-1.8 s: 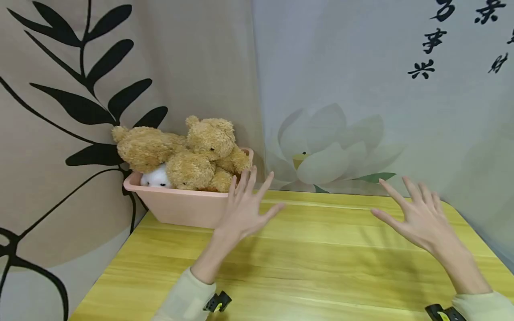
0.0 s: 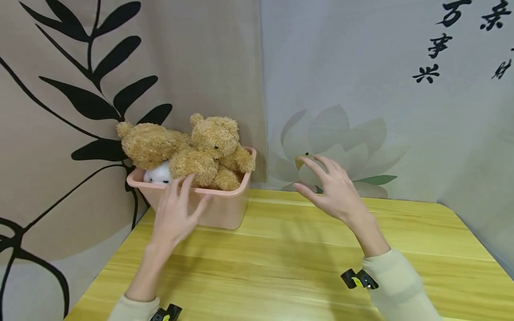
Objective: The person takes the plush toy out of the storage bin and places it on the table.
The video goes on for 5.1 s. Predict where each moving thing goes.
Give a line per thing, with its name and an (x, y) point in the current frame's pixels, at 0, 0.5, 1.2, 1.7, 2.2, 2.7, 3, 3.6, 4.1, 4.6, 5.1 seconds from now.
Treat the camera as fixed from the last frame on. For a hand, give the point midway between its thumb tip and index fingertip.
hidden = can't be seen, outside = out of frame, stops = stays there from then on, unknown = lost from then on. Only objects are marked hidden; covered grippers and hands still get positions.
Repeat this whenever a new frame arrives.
pink plastic storage bin: (194, 198) (194, 198) (191, 198) (204, 202) (223, 207) (232, 207) (233, 207) stops
tan teddy bear: (199, 169) (199, 169) (199, 169) (199, 169) (199, 169) (233, 175) (234, 173) (241, 164) (259, 130) (319, 109) (349, 143)
left hand: (197, 184) (170, 184) (164, 188) (180, 195) (202, 200) (212, 201) (212, 200) (210, 201) (211, 197) stops
right hand: (293, 173) (276, 170) (245, 163) (227, 169) (225, 172) (235, 174) (238, 170) (246, 156) (281, 112) (347, 86) (370, 116)

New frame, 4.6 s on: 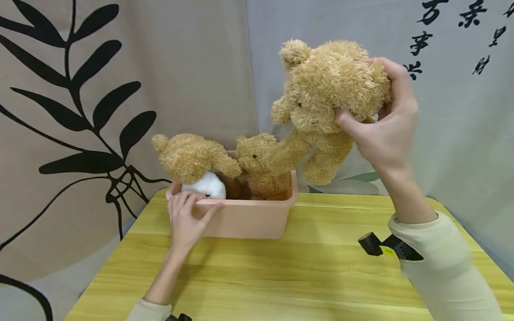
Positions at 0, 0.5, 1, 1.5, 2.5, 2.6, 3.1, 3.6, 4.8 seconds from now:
tan teddy bear: (328, 111) (348, 142) (336, 172) (333, 184) (336, 188) stops
right hand: (347, 87) (364, 114) (345, 142) (338, 157) (349, 155) (349, 154) (356, 149) (347, 137) (266, 141)

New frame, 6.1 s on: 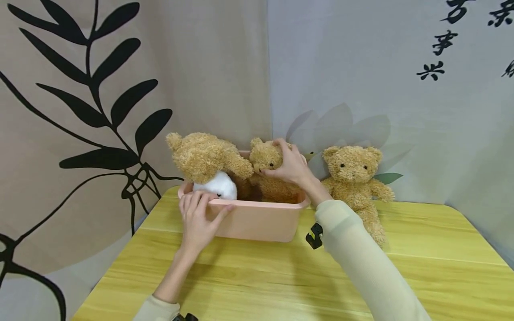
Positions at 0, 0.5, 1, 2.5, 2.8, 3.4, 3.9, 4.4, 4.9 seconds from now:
tan teddy bear: (273, 172) (275, 166) (281, 147) (419, 119) (446, 133) (455, 183) (441, 202) (436, 202) (434, 201)
right hand: (262, 157) (269, 153) (286, 126) (453, 94) (477, 104) (476, 148) (453, 178) (443, 174) (441, 173)

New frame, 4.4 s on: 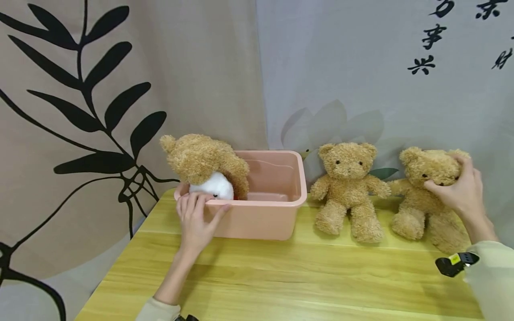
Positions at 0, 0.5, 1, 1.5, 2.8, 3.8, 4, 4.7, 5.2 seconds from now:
tan teddy bear: (206, 160) (206, 160) (206, 160) (206, 160) (206, 160) (206, 160) (206, 160) (204, 160) (230, 148)
right hand: (437, 168) (436, 167) (433, 163) (440, 159) (332, 144) (250, 149) (233, 148) (212, 151) (241, 132)

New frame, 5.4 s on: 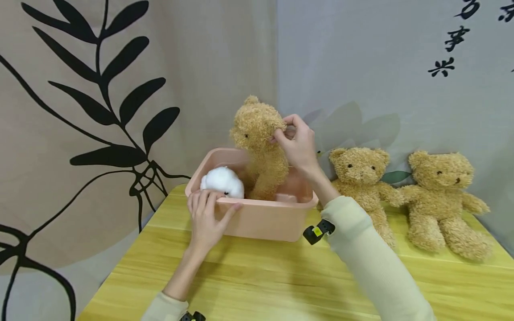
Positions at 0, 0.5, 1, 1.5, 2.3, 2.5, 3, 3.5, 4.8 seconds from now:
tan teddy bear: (263, 145) (274, 165) (267, 171) (260, 170) (271, 159) (281, 151) (306, 124) (344, 113) (458, 181)
right hand: (273, 128) (287, 145) (266, 154) (248, 160) (268, 140) (281, 128) (322, 104) (369, 92) (509, 140)

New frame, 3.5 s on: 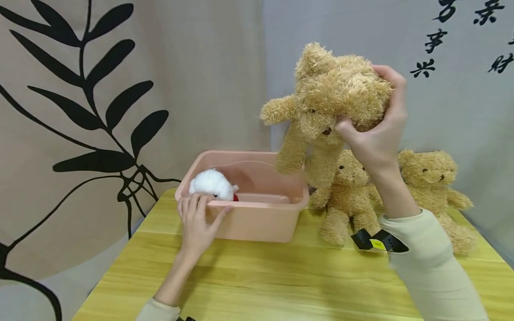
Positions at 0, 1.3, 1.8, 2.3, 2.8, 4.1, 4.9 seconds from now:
tan teddy bear: (328, 112) (451, 171) (469, 233) (476, 257) (472, 261) (483, 262) (483, 262)
right hand: (352, 92) (486, 137) unknown

